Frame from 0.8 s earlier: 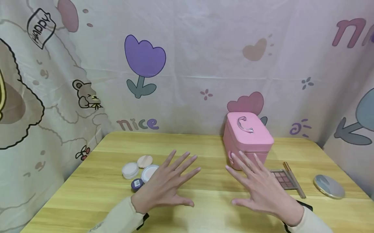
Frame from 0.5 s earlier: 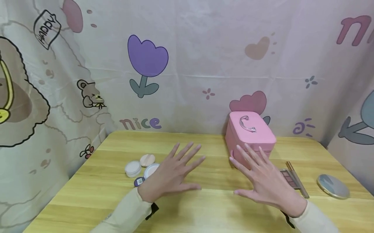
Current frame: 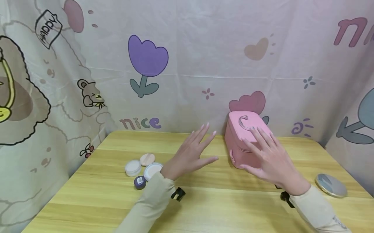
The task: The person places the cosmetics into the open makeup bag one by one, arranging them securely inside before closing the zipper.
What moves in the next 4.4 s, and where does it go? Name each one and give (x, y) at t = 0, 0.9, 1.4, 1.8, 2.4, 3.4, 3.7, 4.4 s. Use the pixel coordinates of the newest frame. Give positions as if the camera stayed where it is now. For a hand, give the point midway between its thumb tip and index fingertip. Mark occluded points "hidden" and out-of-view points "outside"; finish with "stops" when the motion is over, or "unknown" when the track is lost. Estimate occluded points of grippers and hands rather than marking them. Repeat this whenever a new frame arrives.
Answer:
pink makeup case: (244, 136) (244, 136) (249, 138) (250, 139) (244, 143) (223, 150) (221, 150) (215, 154)
left hand: (213, 146) (234, 139) (236, 139) (233, 139) (225, 141) (203, 151) (201, 152) (195, 158)
right hand: (241, 154) (265, 122) (262, 126) (262, 128) (255, 131) (236, 140) (234, 141) (229, 146)

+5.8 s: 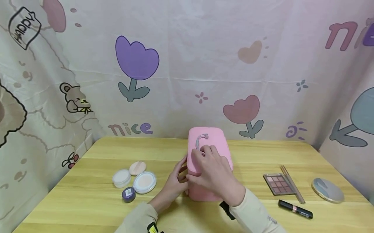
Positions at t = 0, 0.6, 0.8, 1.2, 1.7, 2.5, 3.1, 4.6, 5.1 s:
pink makeup case: (210, 162) (210, 161) (210, 162) (209, 164) (216, 166) (223, 167) stops
left hand: (187, 169) (187, 168) (188, 169) (188, 168) (188, 169) (189, 169) (189, 169) (143, 153) (146, 171)
right hand: (188, 170) (191, 162) (196, 157) (208, 145) (236, 136) (266, 147) (269, 155) stops

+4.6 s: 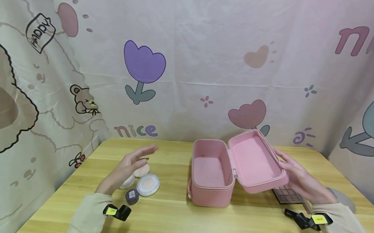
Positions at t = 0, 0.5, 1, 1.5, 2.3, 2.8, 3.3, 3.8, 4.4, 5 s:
round powder compact with clear rim: (148, 184) (148, 184) (148, 184) (149, 185) (150, 185) (151, 183) (152, 177) (154, 170) (161, 167) (172, 167)
left hand: (147, 155) (150, 172) (149, 180) (150, 185) (147, 189) (149, 187) (151, 179) (153, 170) (158, 165) (169, 167)

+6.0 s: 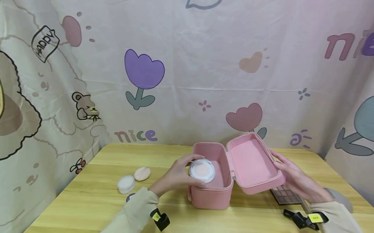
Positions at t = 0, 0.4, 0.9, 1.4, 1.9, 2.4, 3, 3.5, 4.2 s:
round powder compact with clear rim: (202, 171) (207, 170) (214, 172) (217, 172) (212, 185) stops
left hand: (201, 172) (207, 172) (215, 175) (217, 175) (210, 169) (211, 173) (214, 172) (203, 171) (185, 165)

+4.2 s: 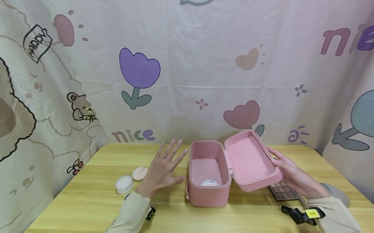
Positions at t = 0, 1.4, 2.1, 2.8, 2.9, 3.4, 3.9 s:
left hand: (182, 164) (148, 151) (123, 149) (136, 166) (139, 167) (139, 173) (139, 173)

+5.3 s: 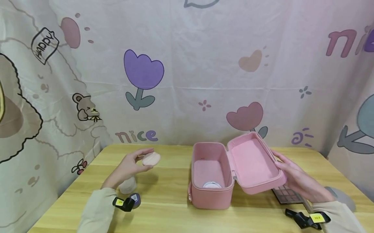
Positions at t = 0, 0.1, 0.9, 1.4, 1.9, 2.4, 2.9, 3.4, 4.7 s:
beige round powder puff: (151, 159) (152, 158) (160, 157) (166, 159) (172, 162) (180, 166) (187, 170) (189, 169) (209, 163)
left hand: (148, 159) (149, 158) (157, 157) (163, 160) (171, 164) (179, 168) (187, 173) (189, 172) (209, 166)

